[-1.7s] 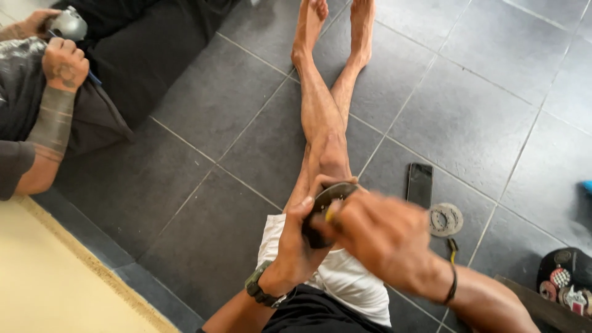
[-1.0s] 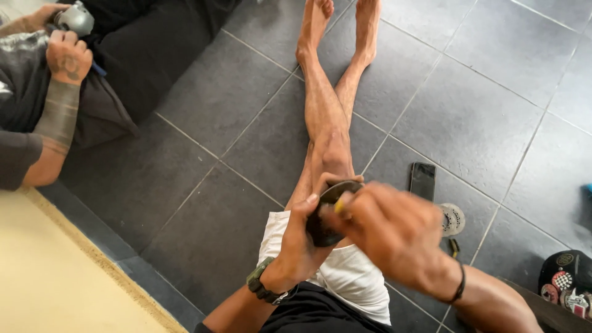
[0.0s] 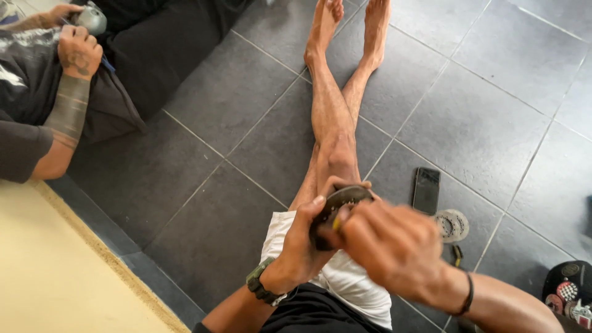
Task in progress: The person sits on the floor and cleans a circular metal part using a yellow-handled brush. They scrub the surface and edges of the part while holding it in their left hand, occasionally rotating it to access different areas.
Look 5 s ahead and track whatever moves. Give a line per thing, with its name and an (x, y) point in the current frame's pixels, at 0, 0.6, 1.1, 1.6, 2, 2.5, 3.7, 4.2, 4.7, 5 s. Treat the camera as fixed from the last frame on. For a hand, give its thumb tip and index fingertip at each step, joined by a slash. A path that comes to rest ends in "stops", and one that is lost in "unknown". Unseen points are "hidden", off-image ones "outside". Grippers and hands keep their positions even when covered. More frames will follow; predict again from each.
dark circular metal clutch plate: (339, 218) (331, 219) (335, 227) (333, 203) (332, 191) (330, 194) (327, 215) (328, 222) (330, 225) (334, 238)
yellow-handled brush: (339, 222) (342, 208) (345, 217) (370, 181) (362, 172) (358, 182) hidden (355, 230) (375, 208) (375, 241)
left hand: (323, 195)/(358, 193) (320, 196)/(358, 193) (321, 201)/(362, 195) (307, 181)/(357, 171) (305, 168)/(350, 148) (311, 172)/(358, 154) (314, 187)/(361, 175) (317, 195)/(365, 184) (321, 199)/(324, 148) (327, 208)/(369, 195)
right hand: (334, 217)/(364, 232) (329, 217)/(359, 233) (324, 220)/(353, 216) (346, 177)/(351, 166) (335, 166)/(358, 169) (319, 188)/(343, 191) (319, 208)/(343, 207) (312, 225)/(335, 218) (340, 221)/(349, 224) (326, 225)/(348, 228)

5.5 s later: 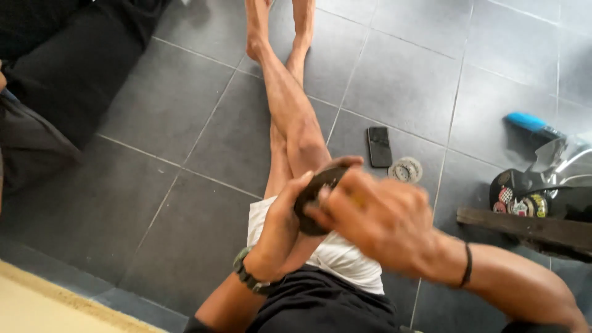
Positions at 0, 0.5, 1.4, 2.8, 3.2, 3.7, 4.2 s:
dark circular metal clutch plate: (324, 200) (309, 204) (296, 204) (294, 212) (295, 209) (287, 203) (280, 194)
yellow-handled brush: (353, 199) (347, 193) (331, 182) (325, 198) (335, 186) (320, 194) (297, 193)
left hand: (314, 171)/(360, 161) (300, 175)/(346, 171) (283, 175)/(321, 163) (285, 182)/(319, 178) (284, 183)/(295, 193) (275, 178)/(304, 175) (264, 167)/(304, 155)
right hand: (309, 198)/(337, 197) (313, 205)/(324, 203) (289, 191)/(312, 190) (277, 200)/(304, 199) (304, 194)/(309, 203) (275, 196)/(299, 194) (269, 191)/(289, 189)

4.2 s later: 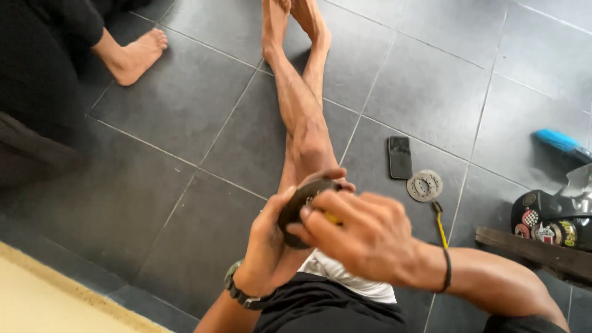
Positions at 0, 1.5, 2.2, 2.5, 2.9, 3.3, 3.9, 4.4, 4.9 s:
dark circular metal clutch plate: (310, 213) (332, 193) (350, 199) (352, 191) (358, 191) (358, 196) (354, 197) (337, 199) (325, 198)
yellow-handled brush: (331, 217) (369, 183) (377, 202) (403, 171) (399, 186) (390, 184) (377, 181) (367, 178) (358, 181)
left hand: (296, 183)/(337, 173) (321, 163)/(355, 160) (340, 169)/(379, 161) (343, 167)/(377, 160) (352, 165)/(392, 153) (336, 186)/(374, 155) (324, 196)/(362, 152) (304, 202)/(337, 148) (293, 198)/(328, 147)
right hand: (302, 213)/(322, 211) (328, 178)/(352, 183) (349, 191)/(364, 190) (361, 190)/(367, 185) (368, 186)/(382, 196) (353, 190)/(376, 191) (346, 193)/(367, 192) (342, 191)/(354, 192) (322, 189)/(345, 184)

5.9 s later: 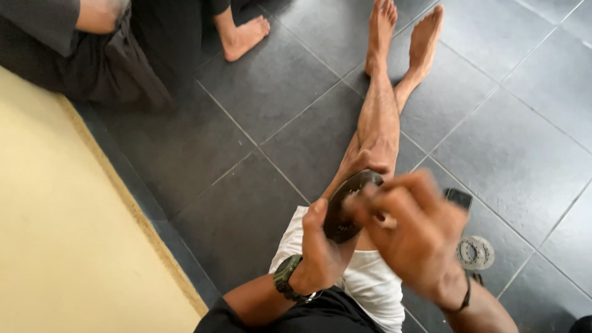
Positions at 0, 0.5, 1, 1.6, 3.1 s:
dark circular metal clutch plate: (352, 205) (351, 209) (351, 214) (353, 216) (374, 197)
yellow-handled brush: (380, 213) (382, 208) (366, 221) hidden (419, 242)
left hand: (319, 200)/(364, 162) (324, 197)/(367, 160) (321, 199)/(367, 162) (324, 199)/(367, 166) (351, 177)/(382, 170)
right hand: (342, 213)/(370, 219) (352, 198)/(377, 208) (353, 204)/(377, 212) (353, 200)/(377, 208) (412, 233)/(405, 231)

